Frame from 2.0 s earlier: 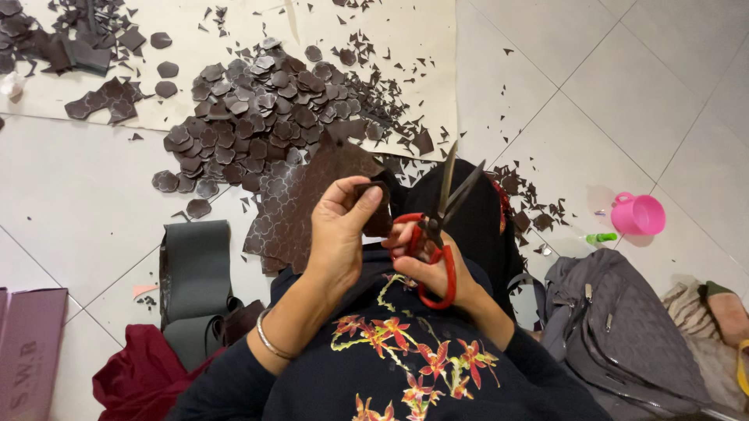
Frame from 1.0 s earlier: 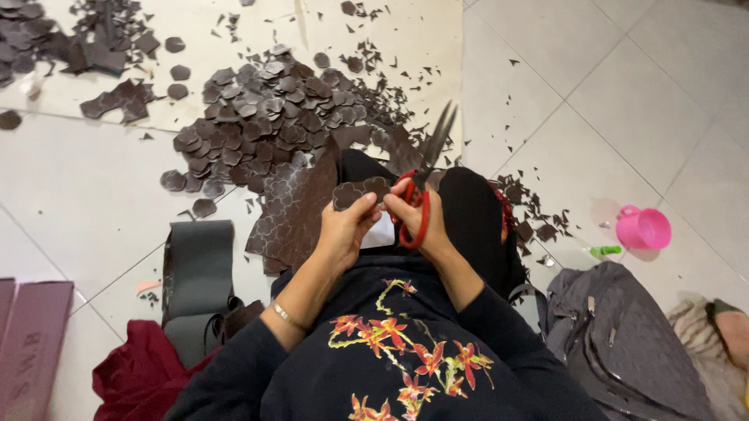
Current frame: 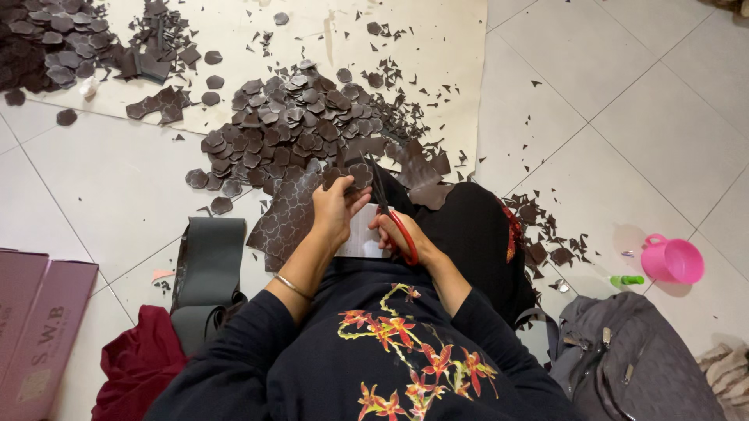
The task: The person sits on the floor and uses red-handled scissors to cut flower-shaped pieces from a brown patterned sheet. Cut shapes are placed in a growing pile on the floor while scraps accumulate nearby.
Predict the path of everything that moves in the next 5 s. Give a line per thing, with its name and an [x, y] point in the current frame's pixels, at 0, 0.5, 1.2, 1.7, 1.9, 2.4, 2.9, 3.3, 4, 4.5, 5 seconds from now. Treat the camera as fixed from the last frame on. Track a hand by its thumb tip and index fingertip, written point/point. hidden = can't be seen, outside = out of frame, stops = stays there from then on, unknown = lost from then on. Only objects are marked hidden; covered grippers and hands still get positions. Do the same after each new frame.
red-handled scissors: [386, 213] [385, 215] [381, 215] [381, 217] [381, 216] [382, 216] [382, 217] [384, 218] [409, 202] [419, 195] [425, 193]
small brown flower-patterned piece: [349, 178] [343, 179] [339, 181] [338, 183] [338, 183] [339, 183] [338, 184] [341, 187] [374, 203] [378, 204] [381, 202]
left hand: [349, 175]/[352, 176] [360, 180]/[354, 167] [363, 186]/[352, 169] [361, 185]/[351, 173] [362, 185]/[351, 174] [364, 184]/[352, 174] [362, 188]/[353, 176] [366, 186]/[355, 174] [372, 200]/[385, 198] [355, 188]/[372, 183] [358, 189]/[365, 186]
right hand: [373, 210]/[366, 224] [377, 211]/[366, 231] [378, 212]/[363, 234] [382, 216]/[366, 237] [381, 217]/[367, 236] [387, 215]/[378, 241] [386, 218]/[369, 240] [391, 217]/[383, 243] [385, 212]/[386, 220] [394, 205]/[394, 209] [399, 202]/[401, 209]

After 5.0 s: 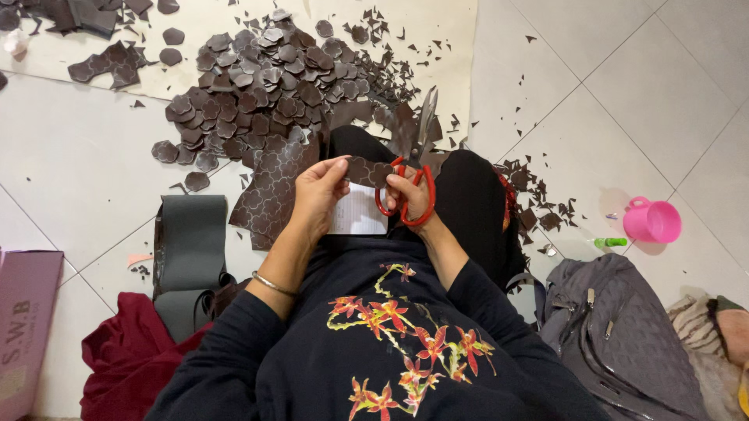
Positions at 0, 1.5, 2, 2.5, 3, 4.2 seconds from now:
red-handled scissors: [415, 161] [412, 166] [407, 166] [402, 167] [398, 169] [390, 169]
small brown flower-patterned piece: [369, 172] [368, 189] [366, 180] [362, 182] [358, 177] [355, 195]
left hand: [343, 158]/[351, 155] [368, 199]/[368, 186] [365, 191]/[365, 182] [363, 192]/[362, 179] [359, 185]/[357, 167] [360, 194]/[357, 183]
right hand: [388, 171]/[390, 179] [389, 176]/[387, 187] [382, 182]/[387, 192] [378, 183]/[379, 190] [374, 182]/[377, 190] [367, 177]/[370, 187]

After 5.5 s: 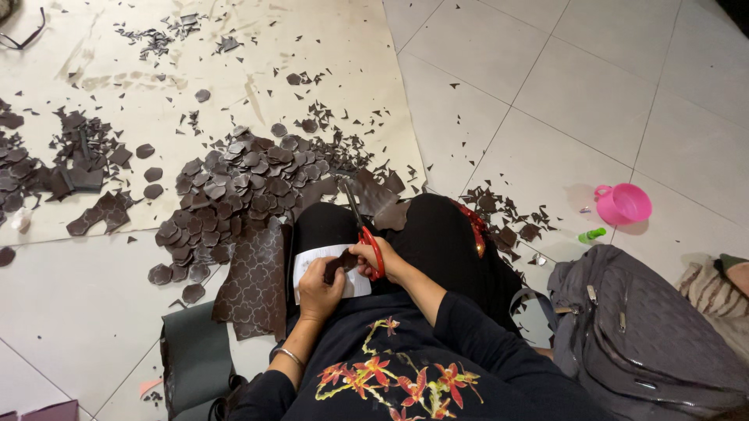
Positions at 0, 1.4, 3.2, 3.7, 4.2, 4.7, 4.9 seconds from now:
red-handled scissors: [363, 230] [361, 230] [362, 232] [443, 238] [440, 238] [425, 296] [420, 299]
small brown flower-patterned piece: [341, 264] [340, 263] hidden [369, 258] [372, 252] [365, 242] [365, 243]
left hand: [343, 263]/[337, 253] [341, 263]/[336, 254] outside/[390, 415] [361, 269]/[360, 253] [357, 265]/[367, 257] [350, 257]/[359, 244] [342, 258]/[356, 238]
right hand: [346, 244]/[351, 252] [346, 245]/[352, 255] [348, 247]/[355, 253] [413, 277]/[398, 256] [414, 275]/[398, 266] [429, 335]/[402, 297] [425, 342]/[398, 301]

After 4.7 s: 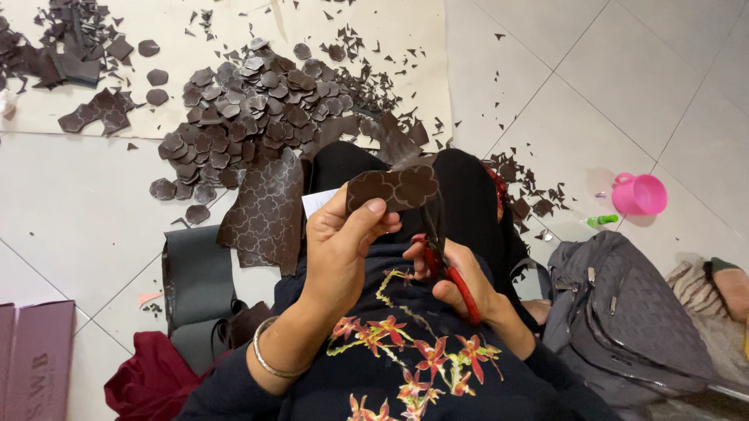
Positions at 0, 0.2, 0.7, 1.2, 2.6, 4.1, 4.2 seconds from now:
red-handled scissors: [438, 253] [434, 255] [427, 260] stops
small brown flower-patterned piece: [392, 189] [393, 191] [401, 200] [403, 200] [409, 200] [395, 190] [395, 192]
left hand: [375, 202]/[385, 191] [367, 202]/[384, 184] [376, 208]/[396, 190] [390, 221]/[398, 189] [400, 220]/[390, 172] [394, 217]/[375, 172] [396, 218]/[376, 171]
right hand: [441, 290]/[411, 250] [436, 297]/[406, 254] [435, 299]/[405, 270] [439, 301]/[406, 274] [452, 300]/[424, 286] [444, 300]/[390, 260] [445, 300]/[392, 266]

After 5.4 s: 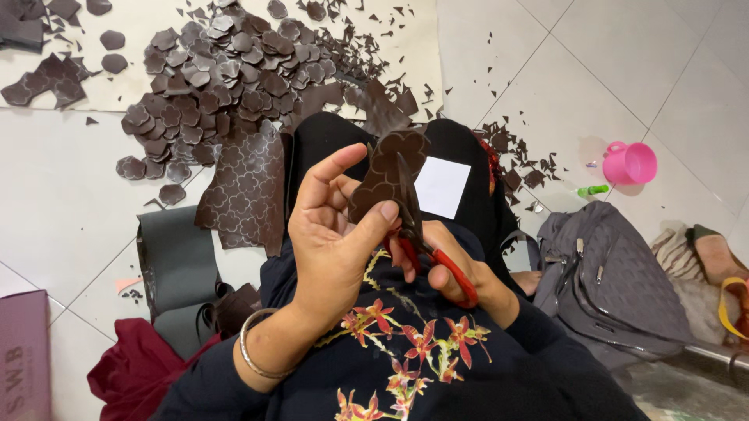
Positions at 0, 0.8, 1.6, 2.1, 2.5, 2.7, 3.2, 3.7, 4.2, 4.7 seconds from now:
red-handled scissors: [417, 236] [415, 233] [506, 193] [499, 188] [479, 191] [460, 205] [433, 224] [430, 237] stops
small brown flower-patterned piece: [389, 175] [384, 174] [398, 196] [395, 189] [399, 188] [405, 189] [366, 164] [374, 169] [376, 174] [379, 175]
left hand: [389, 205]/[361, 149] [381, 203]/[362, 156] [385, 200]/[392, 181] [396, 201]/[385, 175] [385, 196]/[363, 191] [388, 202]/[385, 180] [375, 191]/[360, 141] [381, 198]/[373, 142] [382, 202]/[379, 144] [376, 203]/[380, 142]
right hand: [451, 279]/[384, 242] [445, 283]/[386, 249] [427, 209]/[449, 194] [434, 215]/[440, 208] [418, 219]/[422, 217] [411, 231]/[413, 214] [426, 261]/[419, 222] [419, 277]/[430, 249] [424, 279]/[432, 254] [430, 281]/[442, 257]

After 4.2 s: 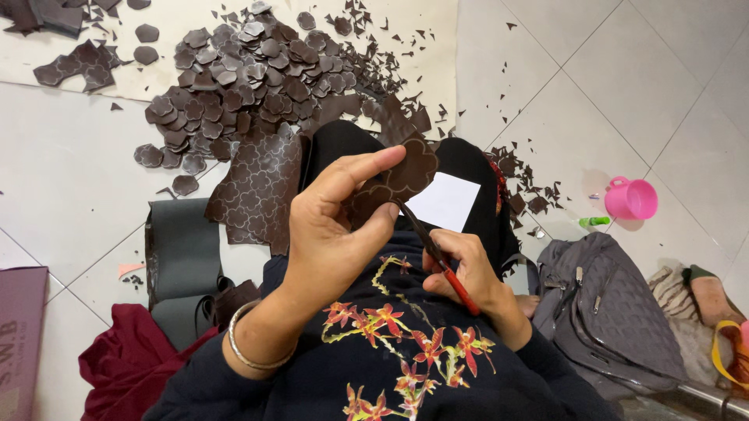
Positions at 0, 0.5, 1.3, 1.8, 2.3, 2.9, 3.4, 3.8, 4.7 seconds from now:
red-handled scissors: [435, 253] [436, 254] [428, 250] [430, 249] [427, 245] [423, 236] [420, 229] [417, 227] [424, 226]
small brown flower-patterned piece: [393, 180] [396, 180] [402, 188] [411, 194] [408, 197] [409, 188] [406, 181] [399, 170] [396, 159]
left hand: [396, 207]/[399, 151] [390, 208]/[401, 149] [402, 217]/[407, 155] [406, 224]/[404, 139] [407, 226]/[398, 163] [400, 217]/[381, 148] [398, 206]/[371, 167] [394, 196]/[391, 157] [389, 190]/[388, 141]
right hand: [427, 289]/[435, 267] [432, 293]/[444, 271] [430, 292]/[413, 263] [438, 288]/[410, 260] [439, 285]/[409, 262] [430, 280]/[407, 253] [422, 270]/[402, 240] [411, 260]/[399, 232] [428, 258]/[406, 237]

